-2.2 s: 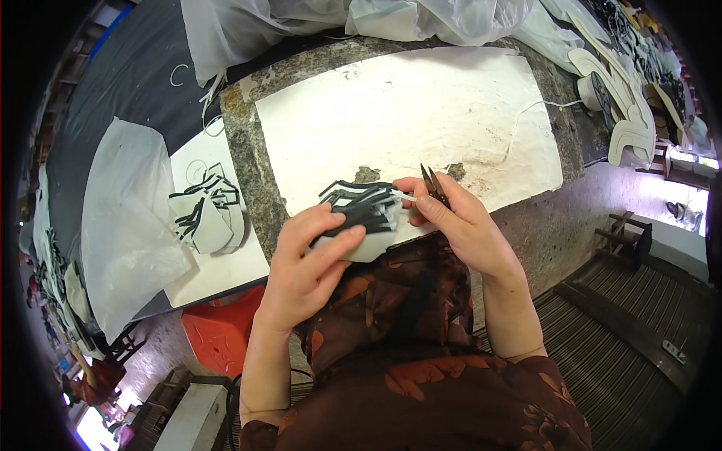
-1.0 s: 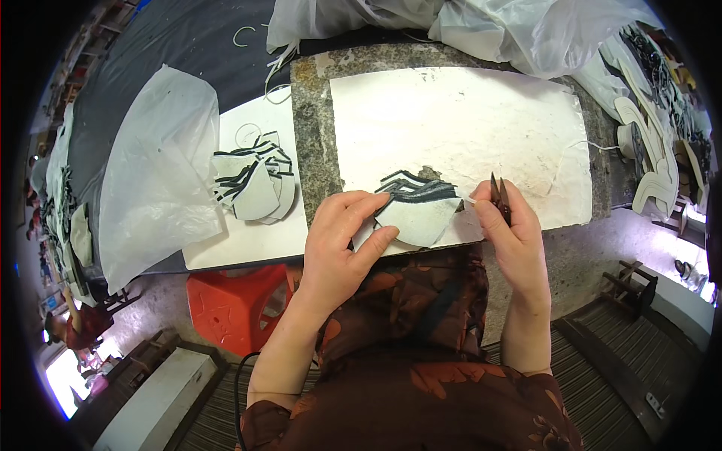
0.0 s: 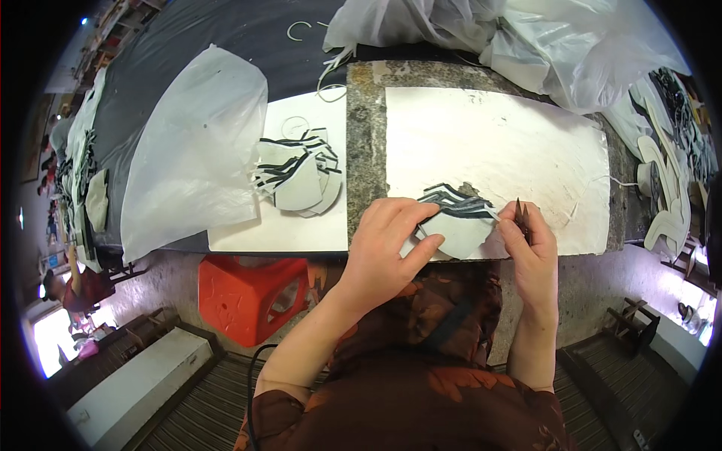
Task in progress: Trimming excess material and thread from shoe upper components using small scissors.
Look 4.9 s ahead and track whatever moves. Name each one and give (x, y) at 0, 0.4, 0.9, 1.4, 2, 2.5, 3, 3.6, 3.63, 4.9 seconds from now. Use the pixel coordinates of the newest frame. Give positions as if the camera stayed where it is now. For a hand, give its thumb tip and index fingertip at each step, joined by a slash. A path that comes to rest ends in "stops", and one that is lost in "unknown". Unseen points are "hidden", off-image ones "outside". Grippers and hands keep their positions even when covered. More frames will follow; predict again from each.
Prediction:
small dark thread snips: (522, 221) (522, 220) (525, 219) (496, 234) (479, 220) (477, 218) (474, 220) (480, 214) (480, 213) (497, 218)
grey shoe upper piece with black edge: (460, 233) (461, 232) (460, 231) (450, 235) (444, 236) (446, 236) (443, 235) (456, 238) stops
thin white tape strip: (573, 205) (573, 205) (578, 202) (572, 201) (566, 195) (567, 195) (565, 195) (564, 193) (564, 192) (574, 192)
left hand: (432, 239)/(432, 210) (437, 238)/(435, 207) (434, 239)/(434, 209) (435, 247)/(434, 233) (435, 251)/(441, 239) (432, 251)/(438, 240) (429, 249)/(435, 236) (441, 249)/(445, 237) (441, 249)/(446, 236) (430, 249)/(451, 224)
right hand: (501, 223)/(501, 221) (501, 223)/(501, 223) (502, 221)/(505, 220) (470, 237)/(472, 237) (465, 223)/(472, 221) (464, 221)/(470, 218) (461, 220)/(467, 218) (468, 221)/(476, 223) (468, 222)/(476, 223) (491, 221)/(494, 223)

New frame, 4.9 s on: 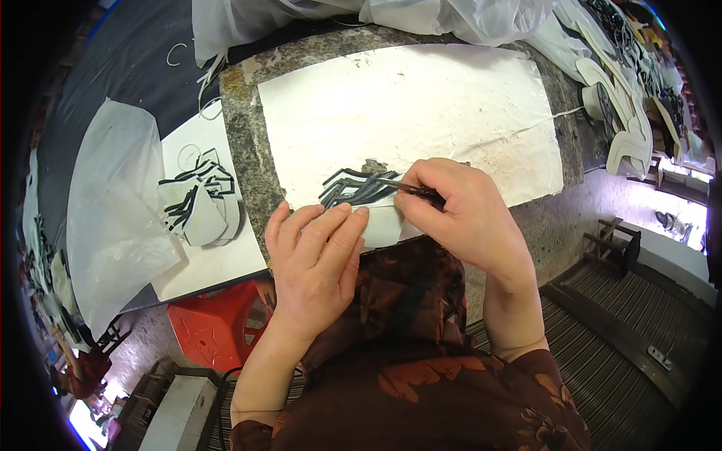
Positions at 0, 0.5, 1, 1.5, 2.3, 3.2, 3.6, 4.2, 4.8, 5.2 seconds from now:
small dark thread snips: (415, 191) (418, 191) (431, 171) (430, 169) (441, 169) (440, 168) (440, 168) (439, 167) (431, 170) (442, 182)
grey shoe upper piece with black edge: (378, 223) (380, 224) (385, 220) (383, 217) (389, 216) (403, 209) (404, 209) (404, 210) (377, 218) (380, 222)
grey shoe upper piece with black edge: (204, 219) (204, 219) (204, 219) (204, 219) (204, 219) (216, 214) (218, 239) (295, 134) (304, 96) (304, 96)
thin white tape strip: (505, 136) (505, 140) (519, 131) (512, 132) (507, 138) (507, 138) (508, 136) (505, 138) (513, 135) (522, 140)
left hand: (352, 243)/(362, 212) (351, 240)/(363, 210) (347, 248)/(380, 206) (348, 247)/(383, 203) (309, 236)/(288, 193) (228, 230)/(200, 215) (223, 237)/(207, 231) (282, 138)/(281, 109) (352, 225)/(343, 173) (370, 245)/(369, 189)
right hand: (407, 196)/(414, 196) (408, 197)/(412, 196) (419, 179)/(425, 177) (416, 178)/(422, 182) (422, 177)/(430, 188) (421, 176)/(426, 182) (421, 176)/(426, 182) (420, 177)/(427, 183) (414, 180)/(418, 182) (411, 204)/(417, 194)

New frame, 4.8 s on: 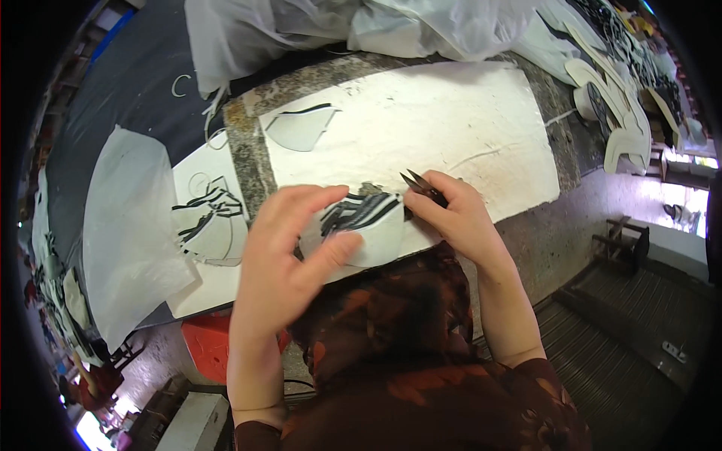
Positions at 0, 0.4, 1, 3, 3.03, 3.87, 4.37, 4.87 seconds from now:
small dark thread snips: (425, 188) (434, 199) (429, 188) (412, 201) (413, 202) (458, 178) (461, 177) (469, 187)
grey shoe upper piece with black edge: (377, 237) (378, 241) (383, 237) (391, 261) (392, 261) (402, 252) (401, 246) (379, 250)
thin white tape strip: (502, 148) (509, 153) (510, 151) (520, 151) (520, 151) (520, 145) (516, 145) (525, 161)
left hand: (349, 245)/(339, 198) (370, 263)/(365, 211) (383, 232)/(376, 221) (392, 230)/(397, 203) (392, 230)/(397, 204) (354, 196)/(380, 177) (368, 244)/(371, 220) (361, 259)/(349, 232)
right hand: (409, 199)/(414, 201) (406, 223)/(412, 212) (398, 209)/(396, 199) (421, 210)/(405, 209) (421, 210)/(406, 209) (419, 203)/(418, 199) (418, 198)/(422, 201) (454, 201)/(433, 192)

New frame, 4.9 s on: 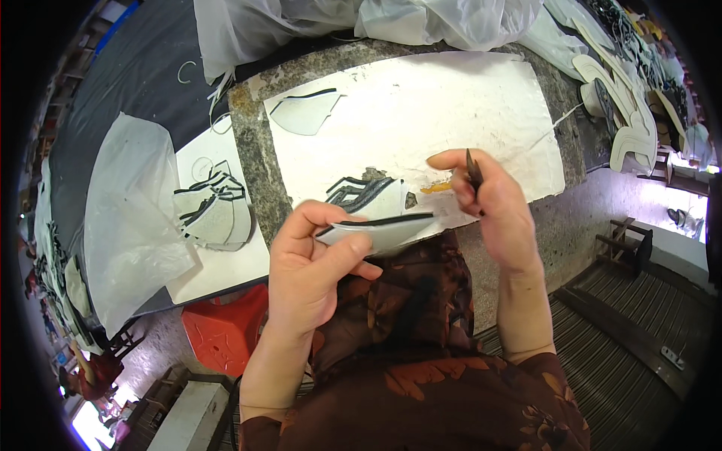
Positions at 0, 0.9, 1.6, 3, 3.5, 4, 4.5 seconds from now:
small dark thread snips: (474, 173) (418, 233) hidden (422, 228) (421, 226) (444, 234) (442, 178)
grey shoe upper piece with black edge: (381, 233) (392, 242) (391, 239) (395, 235) (396, 235) (387, 225) (328, 125)
thin white tape strip: (530, 148) (518, 147) hidden (515, 149) (516, 148) (524, 143) (510, 140)
left hand: (363, 242)/(352, 214) (405, 252)/(406, 230) (404, 250)/(405, 227) (408, 243)/(407, 226) (410, 243)/(408, 224) (368, 210)/(367, 199) (279, 111)/(263, 99)
right hand: (458, 185)/(438, 177) (423, 245)/(421, 221) unknown

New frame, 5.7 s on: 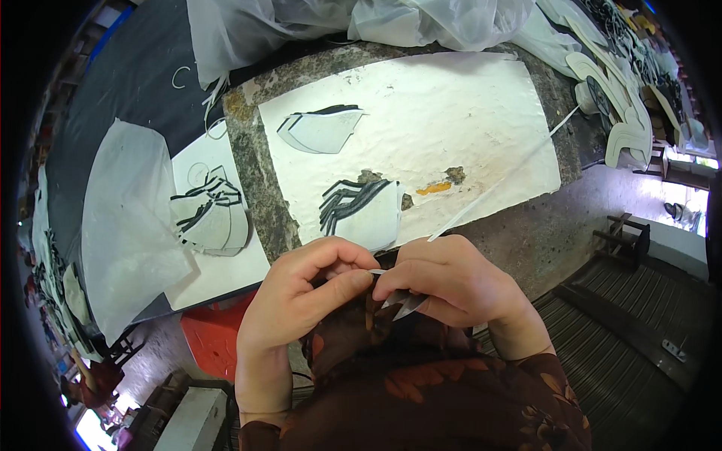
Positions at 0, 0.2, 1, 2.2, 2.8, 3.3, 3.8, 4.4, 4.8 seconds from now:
small dark thread snips: (406, 301) (409, 297) (381, 210) (379, 199) (387, 196) (387, 196) (395, 188) (399, 170) (403, 163)
grey shoe upper piece with black edge: (370, 220) (370, 220) (358, 235) (359, 234) (365, 232) (367, 230) (370, 227) (374, 221) (377, 220)
thin white tape strip: (502, 180) (500, 179) (475, 131) (476, 147) (486, 144) (488, 140) (491, 135) (494, 130) (494, 128)
left hand: (363, 274)/(366, 265) (365, 276)/(365, 272) (357, 267)/(359, 242) (355, 263)/(359, 242) (353, 262)/(360, 245) (354, 256)/(355, 225) (354, 255)/(358, 222) (357, 258)/(367, 213) (356, 257)/(374, 206)
right hand: (409, 306)/(383, 290) (404, 304)/(381, 282) (362, 224)/(373, 224) (365, 211)/(377, 203) (374, 206)/(384, 202) (381, 201)/(388, 199) (389, 192)/(392, 191) (388, 181)/(395, 173) (391, 173)/(398, 170)

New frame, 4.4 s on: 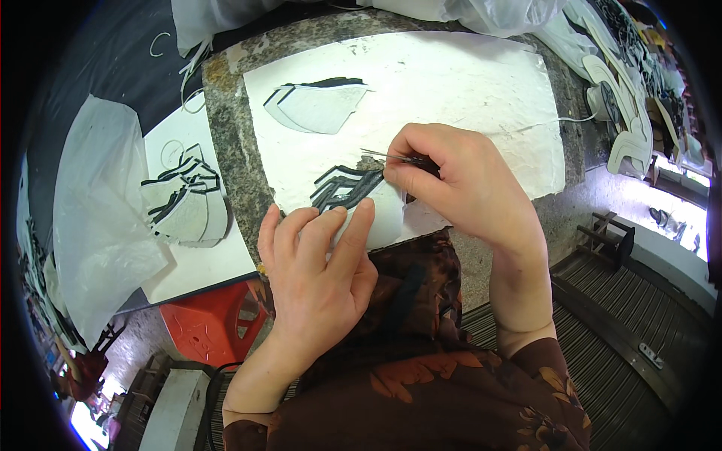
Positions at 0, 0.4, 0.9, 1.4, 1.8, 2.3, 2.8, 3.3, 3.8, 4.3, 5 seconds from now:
small dark thread snips: (406, 159) (412, 151) (412, 147) (410, 149) (421, 161) (431, 164) (440, 163) (467, 220) (422, 206) (408, 202) (413, 174)
grey shoe upper piece with black edge: (376, 218) (378, 216) (379, 215) (379, 215) (376, 216) (370, 219) (371, 217) (358, 265) (374, 264) (380, 262) (371, 243)
thin white tape strip: (519, 129) (518, 125) (512, 121) (508, 122) (509, 121) (533, 133) (535, 133) (535, 163) (537, 149) (542, 148) (542, 144)
left hand: (351, 255)/(367, 207) (350, 254)/(375, 199) (353, 255)/(377, 198) (351, 253)/(375, 197) (349, 253)/(367, 197) (344, 246)/(348, 200) (344, 241)/(336, 195) (364, 220)/(362, 226) (377, 223)/(385, 203) (381, 217)/(389, 194) (369, 194)/(378, 173)
right hand: (393, 172)/(401, 162) (398, 163)/(404, 159) (395, 160)/(405, 162) (393, 162)/(401, 166) (399, 175)/(395, 168) (405, 190)/(406, 169) (407, 187)/(408, 173) (431, 223)/(419, 213) (424, 215)/(410, 193) (431, 196)/(408, 194) (436, 161)/(404, 203)

